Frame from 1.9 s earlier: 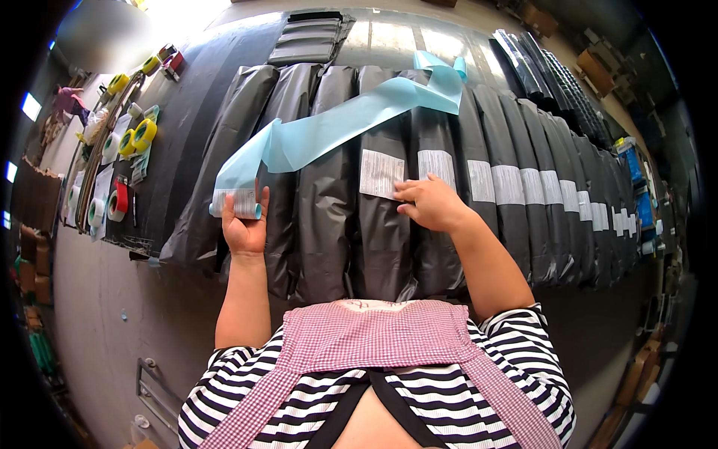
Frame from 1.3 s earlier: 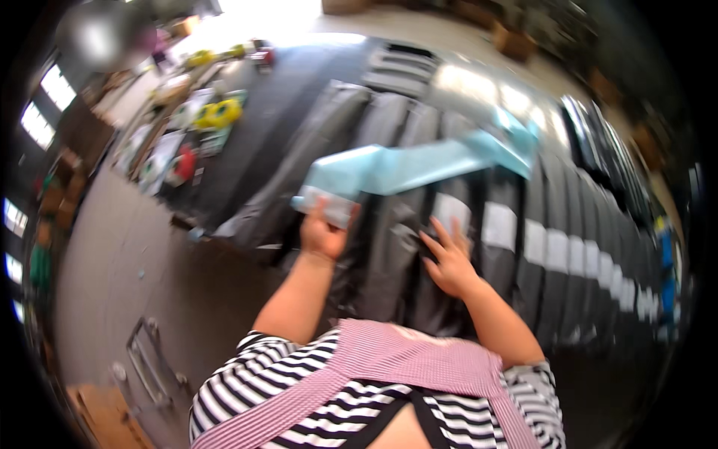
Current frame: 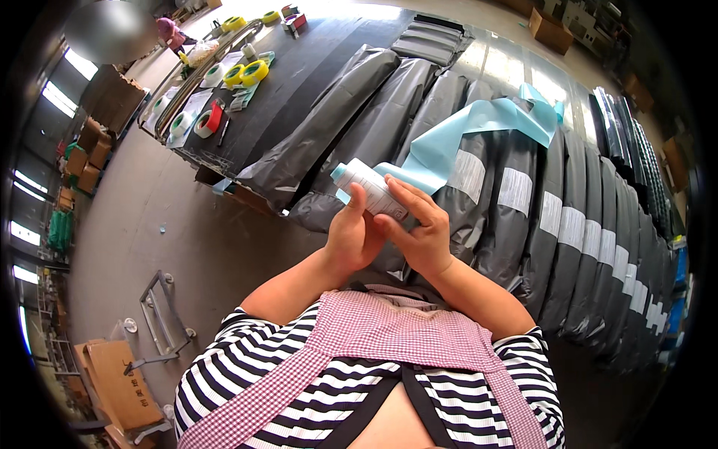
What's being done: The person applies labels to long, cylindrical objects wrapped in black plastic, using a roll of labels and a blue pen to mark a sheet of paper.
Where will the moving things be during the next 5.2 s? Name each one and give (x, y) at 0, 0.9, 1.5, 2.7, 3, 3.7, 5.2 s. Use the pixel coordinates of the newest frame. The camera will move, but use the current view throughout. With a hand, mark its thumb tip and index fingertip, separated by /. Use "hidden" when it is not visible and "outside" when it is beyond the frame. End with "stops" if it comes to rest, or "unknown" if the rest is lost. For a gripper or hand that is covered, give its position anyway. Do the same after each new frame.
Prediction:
roll of white labels on blue backing: (370, 189) (329, 166) (255, 107) (321, 159) (325, 155) (279, 155) (305, 139)
long light blue backing strip: (471, 121) (464, 102) (402, 77) (414, 82) (415, 81) (327, 101) (355, 64)
white printed label: (379, 193) (417, 134) (425, 146) (421, 165) (434, 164) hidden (456, 165)
left hand: (351, 186)/(391, 181) (336, 162)/(352, 162) (249, 103)/(255, 96) (313, 141)/(344, 136) (326, 142)/(338, 139) (273, 151)/(283, 141) (296, 132)/(313, 127)
right hand: (379, 222)/(389, 183) (442, 115)/(433, 124) (423, 166)/(421, 152) (411, 180)/(419, 159) (404, 185)/(415, 153) (343, 163)/(342, 125) (344, 144)/(335, 121)

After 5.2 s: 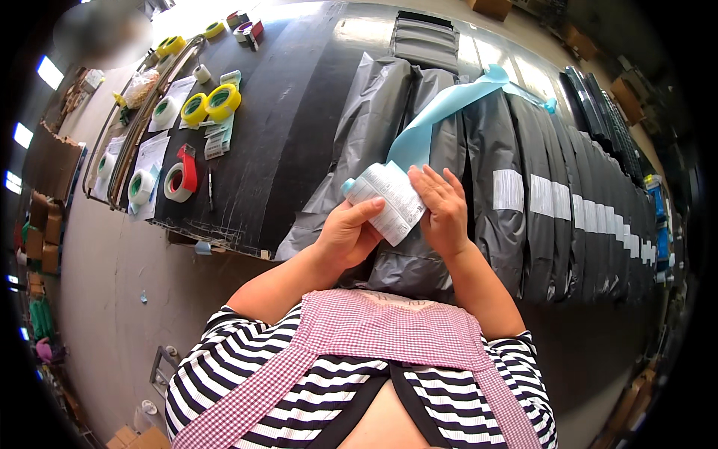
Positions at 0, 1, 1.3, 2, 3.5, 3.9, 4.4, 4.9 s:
roll of white labels on blue backing: (383, 201) (363, 192) (233, 113) (253, 147) (317, 176) (309, 181) (287, 123) (219, 129)
long light blue backing strip: (447, 103) (450, 100) (397, 130) (391, 118) (393, 108) (383, 114) (377, 141) (351, 106)
white printed label: (389, 202) (442, 159) (464, 135) (434, 175) (440, 177) stops
white printed label: hidden hidden hidden hidden (321, 178) (317, 183) (416, 114) (371, 138)
left hand: (381, 198)/(390, 185) (371, 183)/(373, 176) (214, 113)/(222, 104) (236, 141)/(245, 131) (307, 174)/(317, 157) (313, 190)/(334, 170) (286, 113)/(295, 115) (235, 129)/(232, 122)
right hand: (428, 199)/(414, 172) (468, 151)/(458, 160) (469, 164)/(469, 149) (430, 215)/(427, 196) (343, 214)/(340, 163) (336, 196)/(338, 168) (452, 101)/(429, 106) (376, 165)/(370, 148)

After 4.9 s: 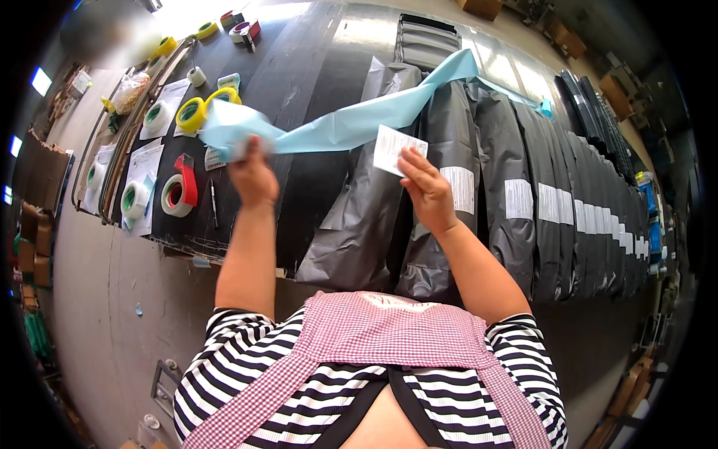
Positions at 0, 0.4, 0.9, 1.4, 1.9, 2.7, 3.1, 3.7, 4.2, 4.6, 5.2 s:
roll of white labels on blue backing: (231, 137) (346, 142) (300, 131) (289, 178) (273, 203) (235, 214) (192, 200) (354, 147) (497, 313) (552, 397) (619, 316)
long light blue backing strip: (376, 117) (402, 101) (401, 97) (397, 98) (373, 104) (328, 134) (349, 127) (429, 206) (502, 274) (607, 310) (584, 305)
white printed label: (399, 152) (406, 151) (383, 166) (377, 162) (381, 168) (381, 168) (381, 168) (381, 168) (381, 168) (381, 168) hidden
left hand: (251, 138)/(245, 130) (346, 127)/(350, 125) (293, 117)/(303, 110) (278, 165)/(290, 150) (285, 197)/(279, 181) (238, 198)/(252, 206) (179, 181)/(192, 183) (370, 143)/(371, 136) (458, 135)/(441, 127) (545, 400)/(549, 399) (615, 325)/(617, 321)
right hand: (403, 179)/(399, 162) (406, 178)/(405, 161) (381, 195)/(378, 174) (361, 174)/(364, 149) (338, 191)/(339, 142) (262, 211)/(273, 214) (337, 215)/(339, 204) (484, 355)/(486, 351) (536, 424)/(541, 411) (570, 391)/(606, 371) (554, 387)/(553, 384)

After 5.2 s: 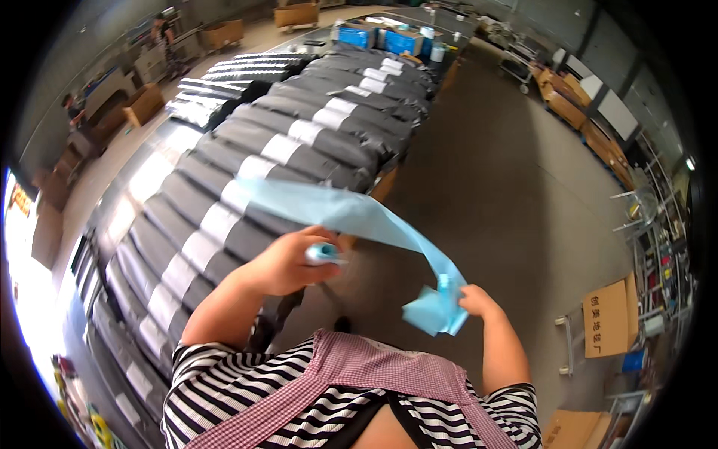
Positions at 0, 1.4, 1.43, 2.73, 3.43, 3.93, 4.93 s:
roll of white labels on blue backing: (324, 254) (405, 106) (407, 102) (420, 59) (407, 66) (403, 54) (408, 54)
left hand: (333, 273)/(337, 257) (405, 97)/(401, 104) (407, 92)/(403, 99) (418, 52)/(418, 55) (404, 61)/(402, 65) (399, 48)/(396, 53) (405, 50)/(404, 52)
right hand: (460, 302)/(456, 298) (402, 149)/(401, 152) (409, 146)/(407, 148) (506, 106)/(507, 107) (492, 121)/(488, 120) (483, 134)/(479, 134) (488, 116)/(485, 117)

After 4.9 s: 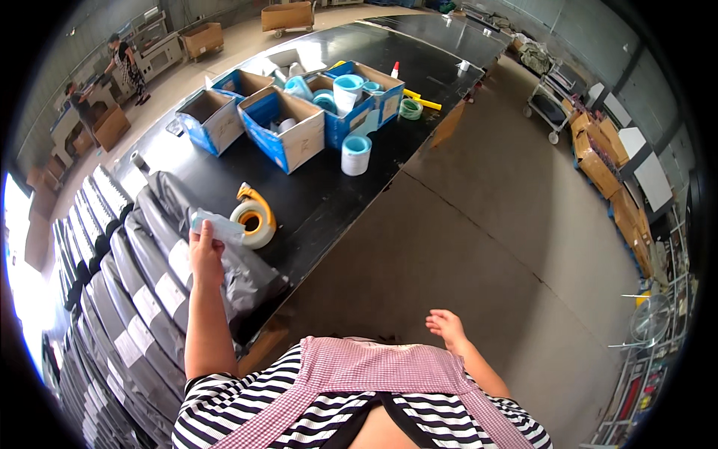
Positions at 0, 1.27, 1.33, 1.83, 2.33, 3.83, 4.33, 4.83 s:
left hand: (204, 222)/(209, 223) (376, 71)/(374, 69) (393, 77)/(390, 71) (543, 179)/(537, 162) (544, 364)/(541, 355) outside (177, 404)/(158, 417) (159, 398)/(144, 410)
right hand: (430, 316)/(429, 311) (469, 251)/(465, 251) (464, 246)/(460, 246) (416, 230)/(410, 229) (367, 277)/(360, 275) (245, 267)/(219, 235) (247, 279)/(226, 238) (252, 285)/(229, 245)

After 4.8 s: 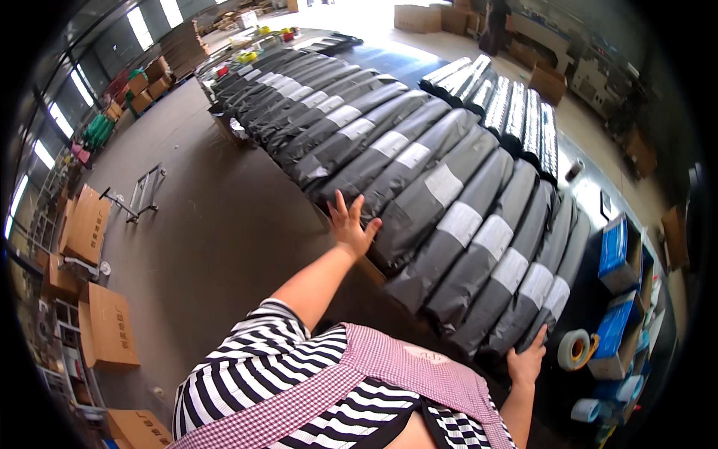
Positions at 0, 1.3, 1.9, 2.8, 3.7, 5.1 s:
strip of barcode labels: hidden hidden hidden (204, 72) (208, 69) (200, 58)
left hand: (380, 224)/(360, 198) (192, 262)/(195, 272) (176, 158)/(174, 161) (193, 97)/(194, 98) (207, 77)/(208, 76) (202, 62)/(204, 64)
right hand: (513, 354)/(547, 328) (219, 123)/(215, 115) (208, 102)/(208, 96) (214, 71)/(214, 68) unknown

